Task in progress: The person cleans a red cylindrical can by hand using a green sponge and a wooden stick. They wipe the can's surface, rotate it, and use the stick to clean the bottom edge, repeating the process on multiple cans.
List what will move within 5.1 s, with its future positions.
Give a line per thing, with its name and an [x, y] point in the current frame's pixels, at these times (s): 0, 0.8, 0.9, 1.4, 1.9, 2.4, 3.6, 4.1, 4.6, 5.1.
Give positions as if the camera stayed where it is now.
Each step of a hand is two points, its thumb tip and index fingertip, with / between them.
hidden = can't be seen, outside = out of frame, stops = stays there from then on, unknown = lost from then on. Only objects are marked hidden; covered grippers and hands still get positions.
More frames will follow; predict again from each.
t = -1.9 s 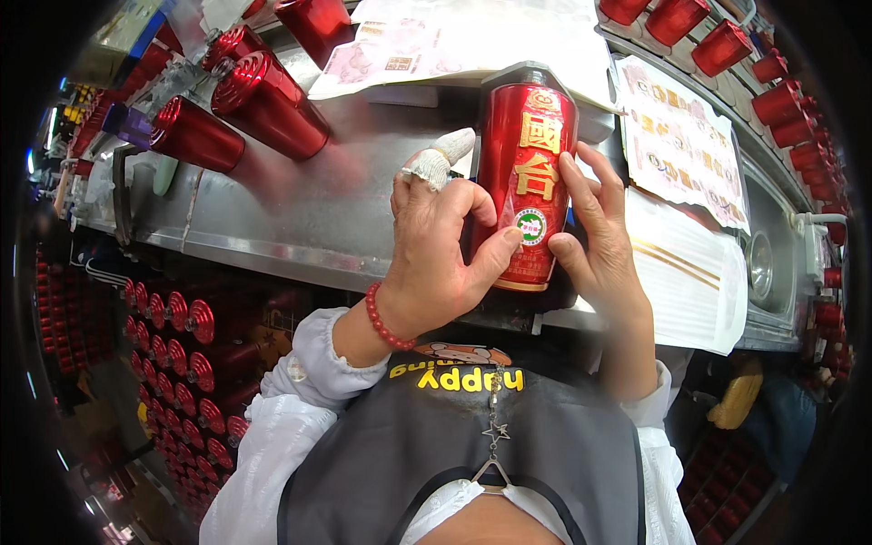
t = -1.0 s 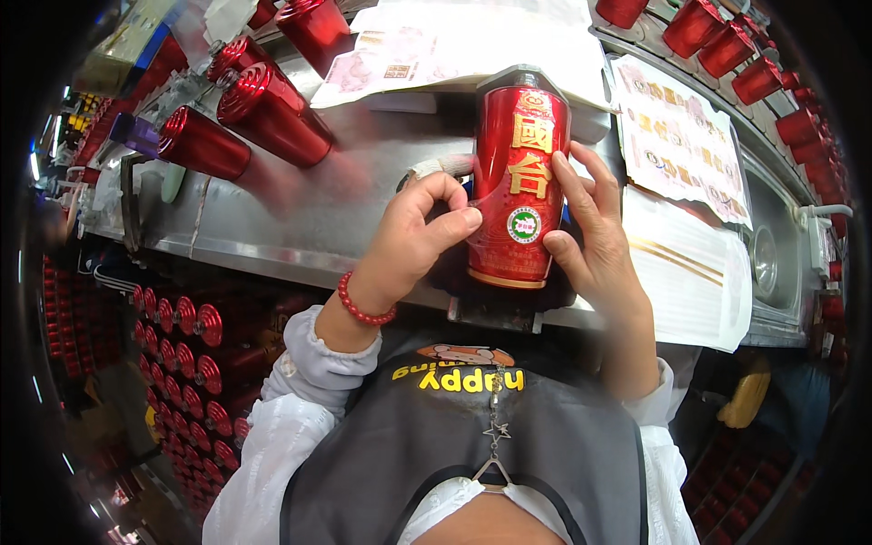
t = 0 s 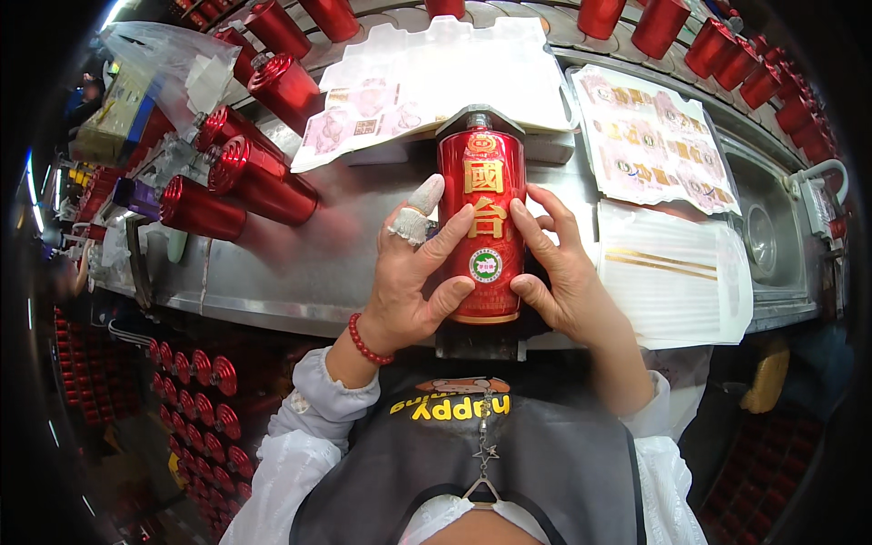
left hand: [476, 284]/[469, 212] [467, 224]/[454, 153] [473, 226]/[466, 160] [477, 226]/[460, 152] [482, 232]/[471, 162] [479, 249]/[449, 159] [469, 281]/[436, 183] [451, 259]/[436, 181] [494, 332]/[500, 246] [502, 255]/[511, 175]
right hand: [504, 284]/[508, 207] [498, 239]/[497, 169] [498, 237]/[497, 168] [497, 226]/[500, 155] [502, 239]/[504, 167] [510, 282]/[518, 209] [517, 310]/[520, 242] [517, 308]/[521, 246] [568, 259]/[570, 206] [528, 116]/[532, 93]

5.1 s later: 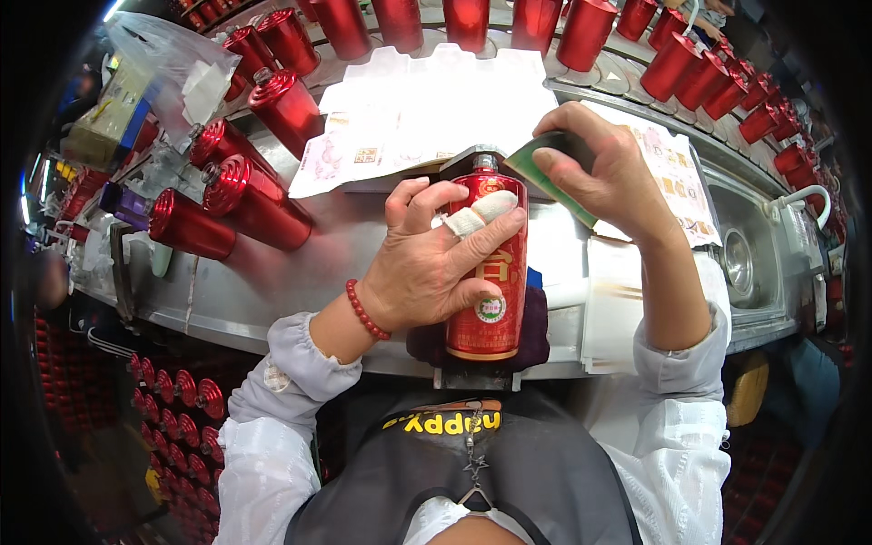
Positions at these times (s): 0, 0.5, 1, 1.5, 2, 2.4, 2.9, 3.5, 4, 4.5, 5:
dark green scraper: [548, 174] [513, 180] [525, 165] hidden hidden hidden hidden hidden [568, 221] [556, 218] [546, 213]
left hand: [506, 296]/[516, 218] [467, 279]/[462, 217] [429, 259]/[426, 216] [451, 239]/[446, 195] [450, 239]/[445, 196] [452, 241]/[444, 196] [478, 220]/[454, 173] [474, 214]/[460, 177] [468, 198]/[466, 175] [467, 190]/[469, 175] [481, 186]/[486, 183]
right hand: [536, 161]/[541, 138] [496, 175]/[501, 161] [519, 158]/[518, 140] [519, 240]/[492, 205] [509, 243]/[487, 216] [508, 246]/[483, 218] [544, 244]/[515, 204] [532, 254]/[505, 217] [567, 207]/[559, 172] [554, 195]/[542, 184] [550, 185]/[532, 169]

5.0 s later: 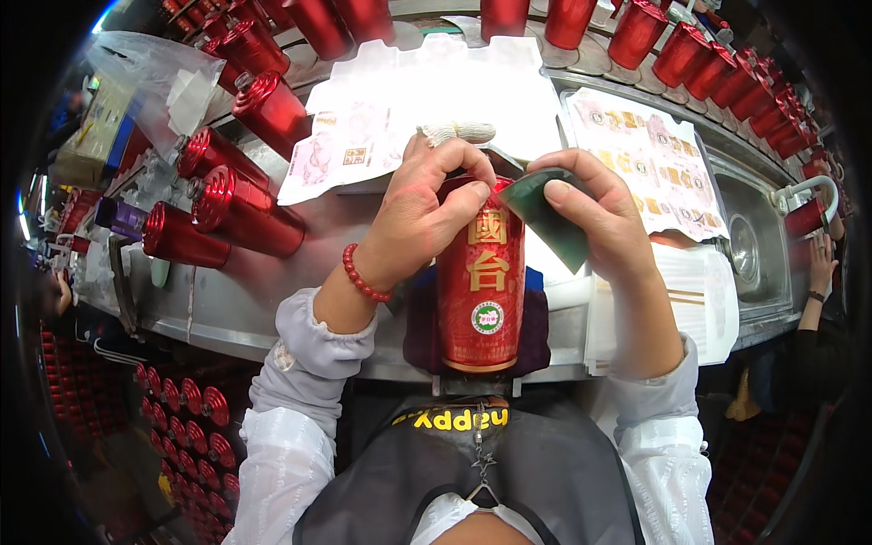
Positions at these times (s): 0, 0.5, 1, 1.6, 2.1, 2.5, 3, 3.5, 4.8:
dark green scraper: [545, 214] [544, 203] [552, 201] [547, 221] [544, 223] [506, 137] [508, 176] [554, 187] [550, 228]
dark green scraper: [377, 274] [377, 274] [377, 274] [377, 274] hidden hidden hidden hidden [403, 265]
left hand: [475, 187]/[481, 183] [467, 176]/[475, 157] [446, 205]/[449, 175] [474, 219]/[453, 169] [490, 314]/[499, 226] [495, 307]/[502, 231] [461, 287]/[467, 227] [494, 275]/[516, 204] [405, 265]/[391, 228]
right hand: [549, 185]/[530, 166] [502, 203]/[517, 200] [507, 192]/[520, 192] [503, 229]/[528, 213] [508, 232]/[530, 200] [496, 144]/[499, 120] [493, 175]/[496, 153] [544, 175]/[550, 156] [518, 264]/[522, 239]

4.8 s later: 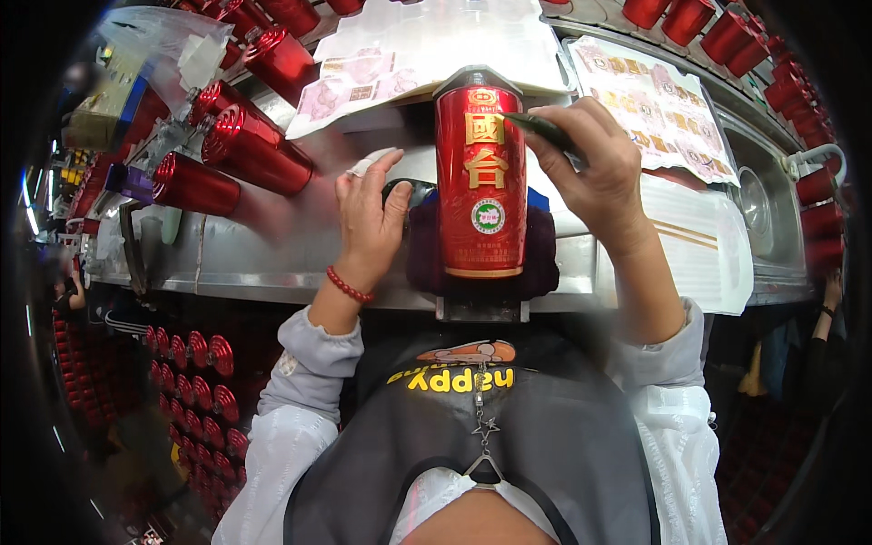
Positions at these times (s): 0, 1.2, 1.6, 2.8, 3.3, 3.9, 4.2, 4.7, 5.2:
dark green scraper: [545, 134] [553, 236] [543, 204] [536, 226] [537, 226] [530, 233] [540, 228] [532, 237] [538, 240]
dark green scraper: [406, 192] [403, 220] [426, 194] [427, 226] [424, 228] [428, 219] [405, 222] hidden hidden
left hand: [407, 190]/[395, 157] [428, 207]/[417, 180] [438, 181]/[423, 152] [430, 219]/[420, 189] [426, 222]/[417, 194] [434, 210]/[425, 181] [408, 216]/[402, 192] [475, 244]/[497, 168] [488, 230]/[513, 178]
right hand: [516, 170]/[517, 143] [546, 207]/[546, 194] [544, 173]/[538, 153] [534, 203]/[534, 188] [534, 204]/[534, 189] [540, 207]/[542, 190] [541, 208]/[545, 195] [532, 217]/[533, 202] [537, 220]/[539, 207]

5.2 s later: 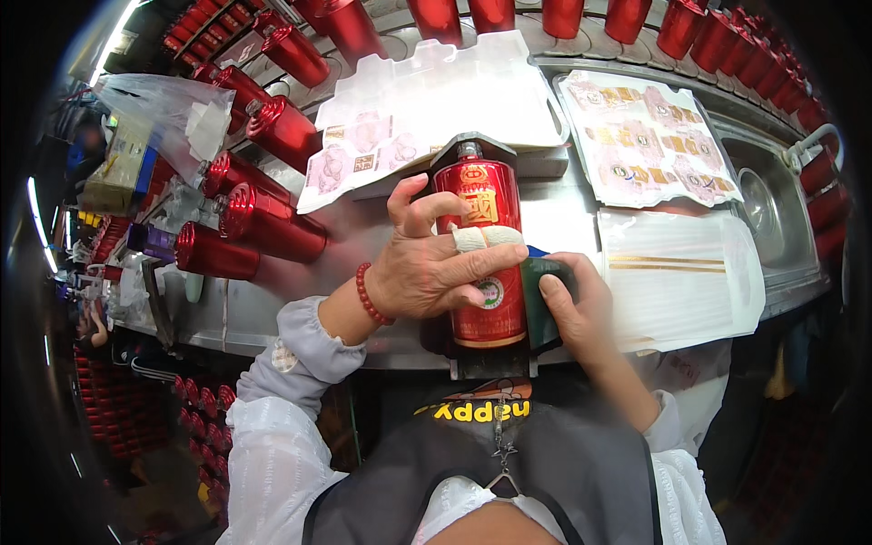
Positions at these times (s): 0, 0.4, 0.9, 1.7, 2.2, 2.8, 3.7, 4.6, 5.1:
red bottle with gold lettering: [482, 248] [483, 252] [482, 252] [485, 252] [481, 247] [484, 249] [482, 248] [485, 237] [349, 407]
dark green scraper: [544, 297] [546, 299] [546, 298] [556, 296] [499, 357] [530, 293] [533, 346] hidden hidden
left hand: [491, 302]/[513, 245] [478, 232]/[506, 184] [485, 279]/[505, 225] [509, 306]/[520, 257] [483, 328]/[439, 258] [505, 329]/[443, 248] [496, 328]/[434, 251] [453, 130]/[474, 140] [272, 327]/[274, 294]
right hand: [541, 279]/[543, 263] [544, 282]/[546, 267] [544, 283]/[546, 266] [557, 278]/[558, 263] [518, 332]/[502, 314] [519, 271]/[526, 266] [527, 342]/[524, 320] [530, 327]/[535, 272] [477, 378]/[460, 361]

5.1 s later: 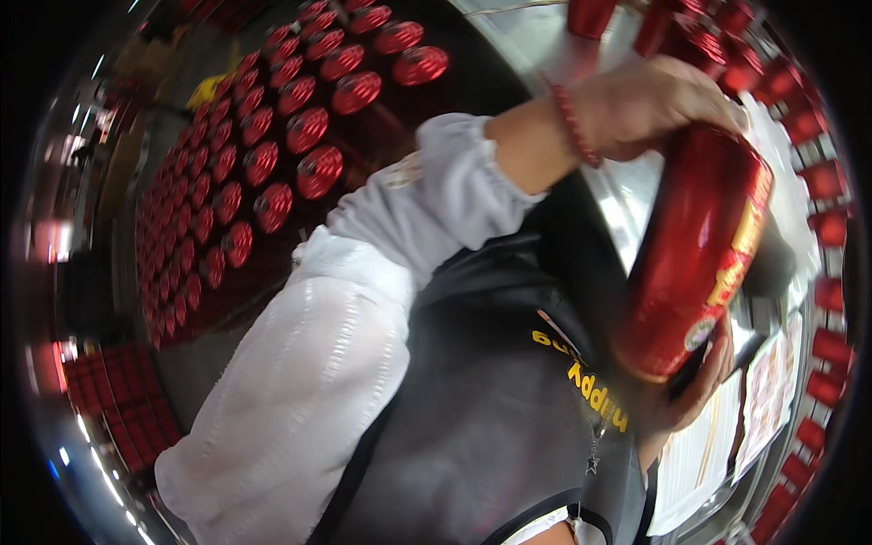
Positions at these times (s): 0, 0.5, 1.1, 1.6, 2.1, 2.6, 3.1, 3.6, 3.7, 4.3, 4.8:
red bottle with gold lettering: [695, 245] [386, 137] [436, 58] hidden hidden hidden hidden hidden hidden hidden hidden
plain red bottle: [685, 45] [685, 45] [685, 45] [663, 51] [720, 303] [727, 297] [745, 305] [743, 296] [742, 297] [757, 306] [762, 326]
left hand: [721, 128]/[741, 130] [380, 105]/[364, 105] [554, 39]/[546, 15] outside [774, 218]/[777, 261] [767, 203]/[759, 250] [687, 344]/[750, 268] [676, 329]/[743, 276] [671, 324]/[739, 268] [673, 330]/[733, 254] [682, 393]/[724, 368]
right hand: [665, 338]/[722, 329] [627, 255]/[654, 210] [677, 301]/[687, 272] [714, 352]/[732, 331] [666, 358]/[739, 345] [678, 343]/[746, 337] [675, 353]/[738, 349] [668, 348]/[730, 336] [668, 348]/[730, 336] [684, 349]/[733, 332] [690, 442]/[707, 423]

